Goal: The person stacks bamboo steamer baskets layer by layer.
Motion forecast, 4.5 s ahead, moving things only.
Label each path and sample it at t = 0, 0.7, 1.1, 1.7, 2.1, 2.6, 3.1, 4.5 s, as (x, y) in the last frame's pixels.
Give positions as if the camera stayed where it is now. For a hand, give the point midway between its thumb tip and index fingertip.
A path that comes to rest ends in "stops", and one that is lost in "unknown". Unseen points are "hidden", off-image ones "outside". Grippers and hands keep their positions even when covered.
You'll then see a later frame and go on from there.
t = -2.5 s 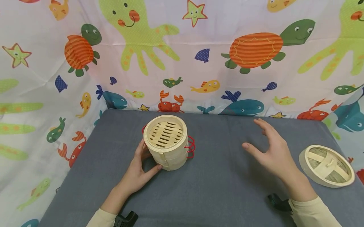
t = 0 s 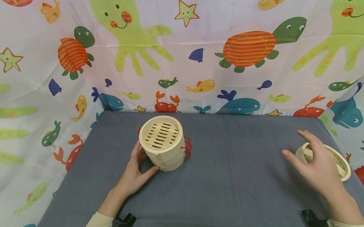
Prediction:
right hand: (290, 141) (303, 145) (312, 149) (322, 152) (325, 154) (325, 157) (318, 161) (317, 162)

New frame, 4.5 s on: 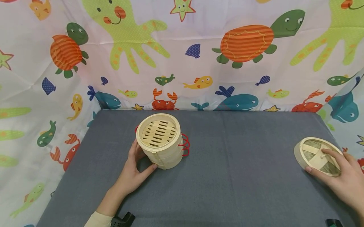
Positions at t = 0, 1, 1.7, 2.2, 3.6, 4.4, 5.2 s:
round woven bamboo steamer lid: (320, 157) (323, 156) (325, 150) (326, 146) (310, 135) (299, 131) (281, 122)
right hand: (316, 158) (320, 155) (321, 150) (324, 147) (305, 138) (295, 133) (276, 126)

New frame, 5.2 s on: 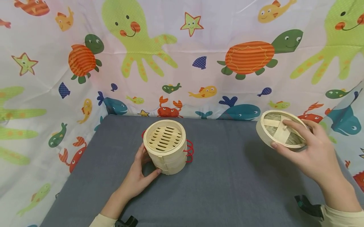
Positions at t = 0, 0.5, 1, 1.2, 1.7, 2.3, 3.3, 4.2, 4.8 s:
round woven bamboo steamer lid: (283, 130) (275, 127) (268, 126) (265, 125) (255, 125) (247, 125) (228, 126) (211, 127) (201, 127)
right hand: (278, 134) (271, 131) (263, 130) (261, 130) (252, 130) (243, 131) (225, 132) (209, 133) (199, 133)

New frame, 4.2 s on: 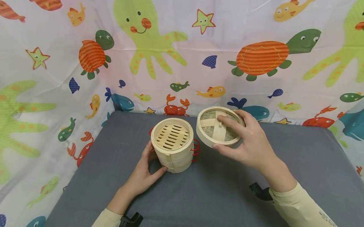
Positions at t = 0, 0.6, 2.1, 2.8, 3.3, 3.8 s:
round woven bamboo steamer lid: (221, 127) (211, 127) (183, 131) (174, 132) (171, 132) (170, 133)
right hand: (218, 133) (208, 133) (181, 138) (171, 138) (169, 138) (167, 138)

